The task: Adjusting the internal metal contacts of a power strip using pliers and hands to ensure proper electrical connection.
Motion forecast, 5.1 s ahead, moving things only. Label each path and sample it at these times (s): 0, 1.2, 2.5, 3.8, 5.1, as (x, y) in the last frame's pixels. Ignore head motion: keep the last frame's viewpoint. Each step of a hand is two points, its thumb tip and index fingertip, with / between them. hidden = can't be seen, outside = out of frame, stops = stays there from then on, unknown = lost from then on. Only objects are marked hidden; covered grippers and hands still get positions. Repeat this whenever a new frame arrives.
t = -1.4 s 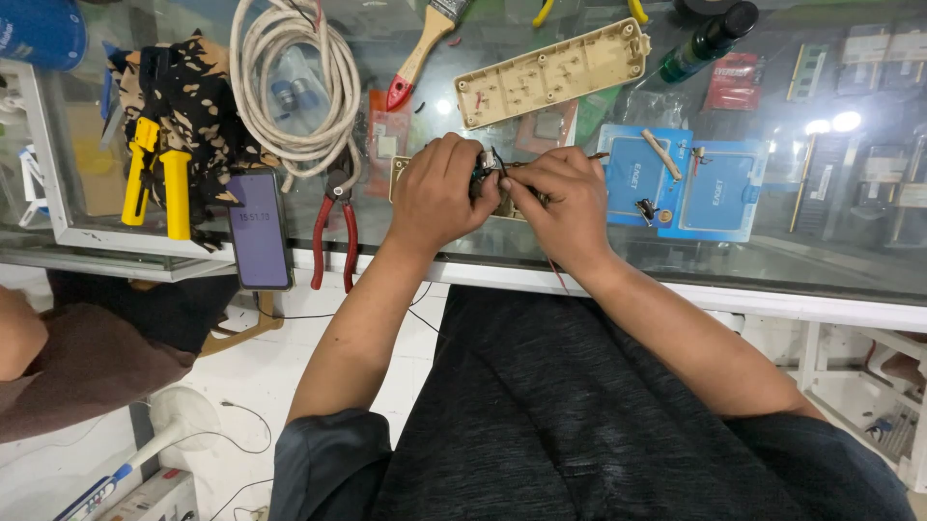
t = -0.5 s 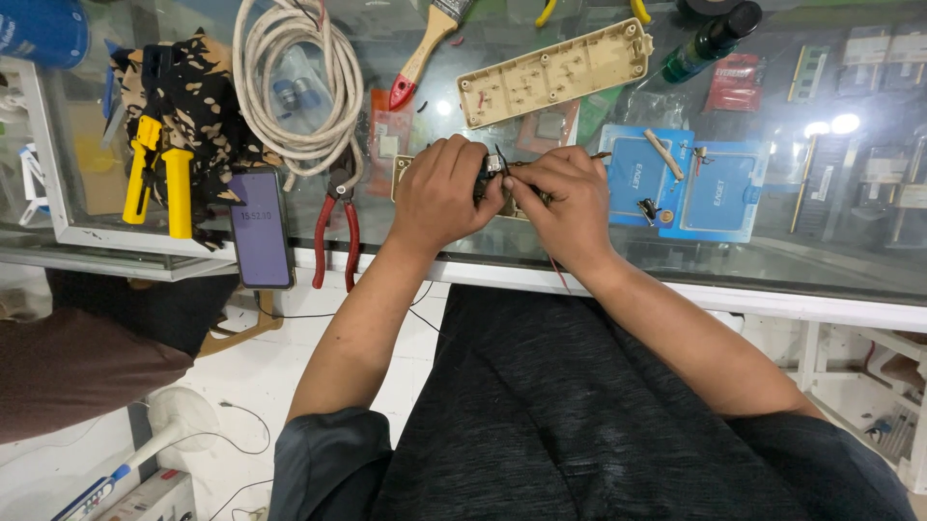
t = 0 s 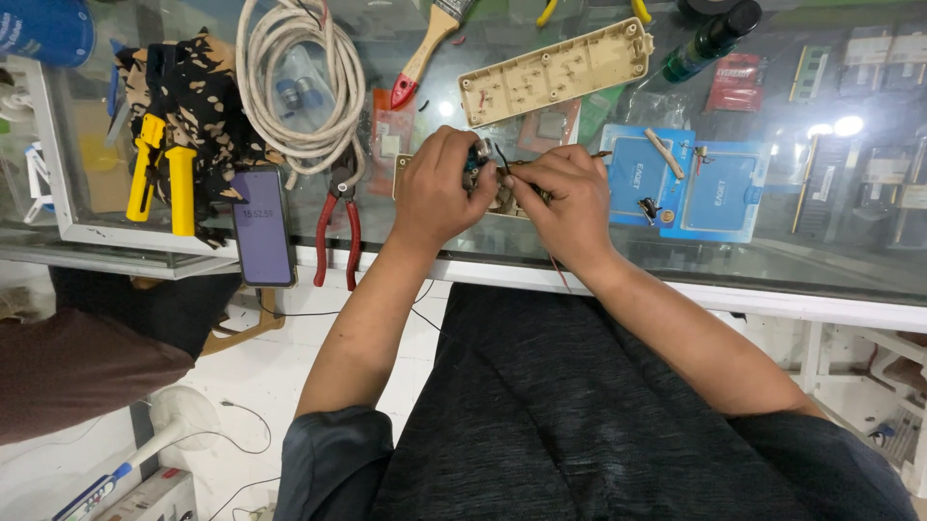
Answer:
blue lighter: (472, 164) (416, 128) stops
beige power strip body with switch and wires: (490, 191) (490, 191) (490, 191) (469, 202) (445, 210)
left hand: (493, 166)/(476, 144) (499, 150)/(494, 157) (493, 170)/(481, 163) (488, 227)/(469, 177) (452, 244)/(420, 191)
right hand: (510, 177)/(508, 173) (512, 176)/(513, 183) (514, 179)/(516, 186) (524, 168)/(518, 172) (499, 201)/(491, 191)

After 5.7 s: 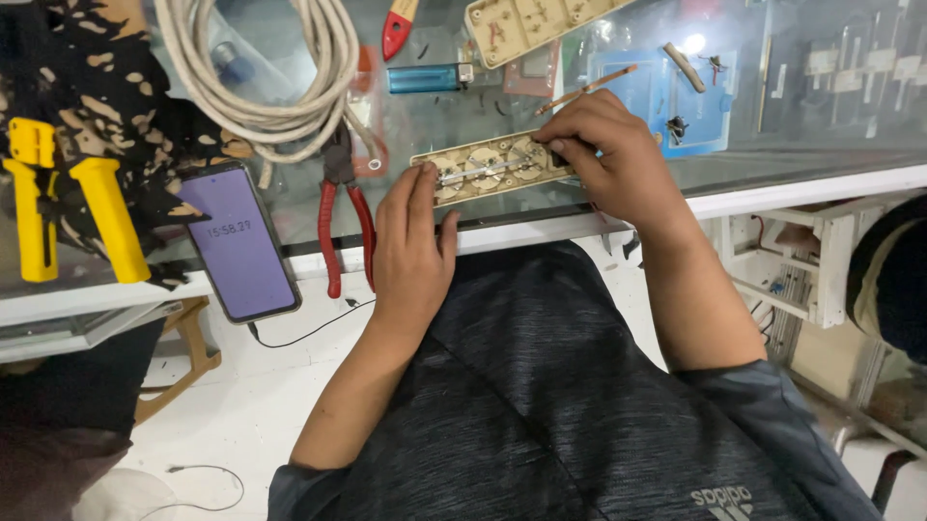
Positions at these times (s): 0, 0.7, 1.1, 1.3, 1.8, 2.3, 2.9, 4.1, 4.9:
copper contact strip: (587, 90) (587, 90) (582, 88) (585, 90) (507, 164) (514, 156) (518, 151) (502, 156) (485, 164)
left hand: (452, 208)/(433, 169) (434, 247)/(444, 232) (426, 265)/(438, 253) (433, 264)/(447, 253) (499, 184)/(500, 152) (483, 168)/(493, 168) (483, 165)/(500, 160) (444, 182)/(465, 165) (445, 208)/(432, 167)
right hand: (554, 140)/(538, 137) (777, 100)/(777, 79) (614, 99)/(607, 70) (607, 75)/(612, 84) (523, 150)/(518, 156) (560, 148)/(552, 132) (550, 148)/(545, 146) (545, 137)/(538, 147) (557, 129)/(535, 152)

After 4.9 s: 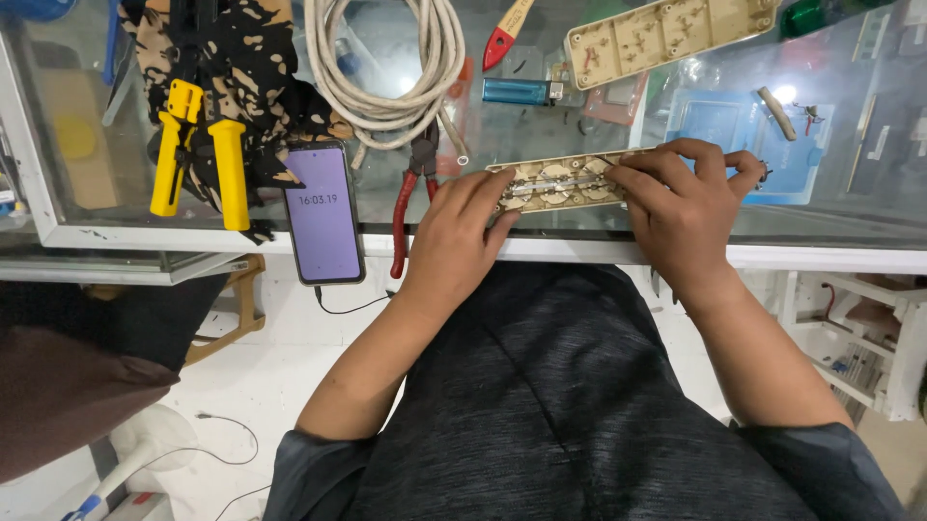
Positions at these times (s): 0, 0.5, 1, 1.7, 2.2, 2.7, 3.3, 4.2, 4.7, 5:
copper contact strip: (562, 178) (563, 178) (560, 176) (560, 178) (567, 179) (579, 177) (582, 177) (596, 165) (605, 159) (616, 164)
left hand: (515, 213)/(511, 173) (507, 202)/(511, 179) (501, 185)/(504, 186) (483, 193)/(502, 189) (529, 200)/(533, 178) (558, 190)/(567, 177) (559, 189)/(566, 173) (592, 180)/(587, 180) (596, 163)/(595, 160) (616, 166)/(615, 165)
right hand: (638, 156)/(612, 174) (631, 158)/(610, 173) (623, 159)/(611, 173) (627, 160)/(610, 174) (643, 171)/(639, 160) (596, 157)/(586, 158) (607, 179)/(599, 173) (631, 155)/(629, 152) (629, 156)/(630, 161) (632, 155)/(629, 162)

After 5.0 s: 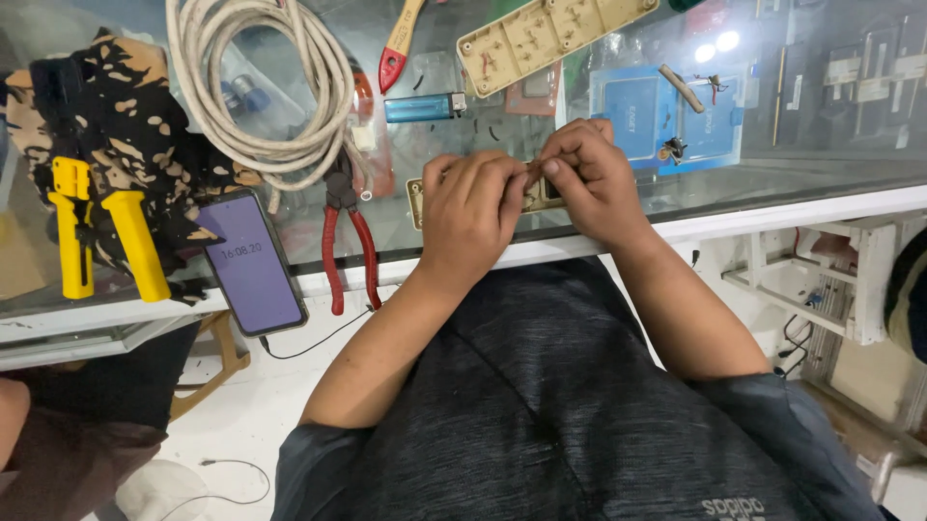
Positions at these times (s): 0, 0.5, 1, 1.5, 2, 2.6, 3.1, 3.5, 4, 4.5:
left hand: (524, 172)/(522, 172) (531, 172)/(528, 169) (525, 175)/(524, 169) (526, 176)/(524, 171) (527, 176)/(527, 174) (530, 176)/(529, 171) (524, 170)/(545, 159) (520, 161)/(536, 151) stops

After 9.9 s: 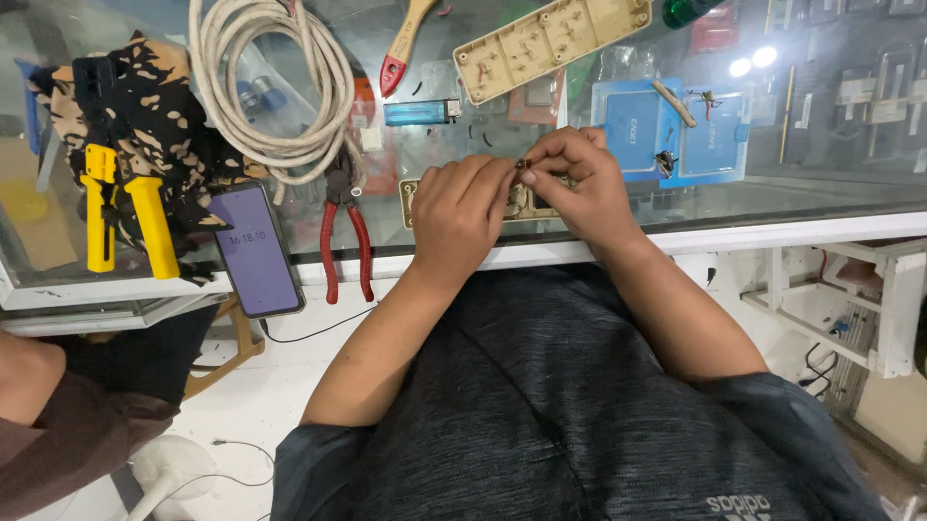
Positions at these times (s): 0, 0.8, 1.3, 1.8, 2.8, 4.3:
beige power strip body with switch and wires: (495, 197) (495, 197) (502, 202) (508, 203) (515, 201) (517, 202)
copper contact strip: (520, 165) (514, 175) (510, 201) (518, 198) (531, 188) (537, 182)
left hand: (511, 169)/(516, 158) (505, 177)/(509, 168) (494, 201)/(501, 194) (505, 200)/(509, 190) (521, 194)/(527, 191) (511, 193)/(529, 185)
right hand: (527, 171)/(529, 163) (525, 170)/(523, 169) (535, 196)/(525, 196) (542, 193)/(530, 196) (540, 189)/(532, 196) (551, 182)/(539, 178)

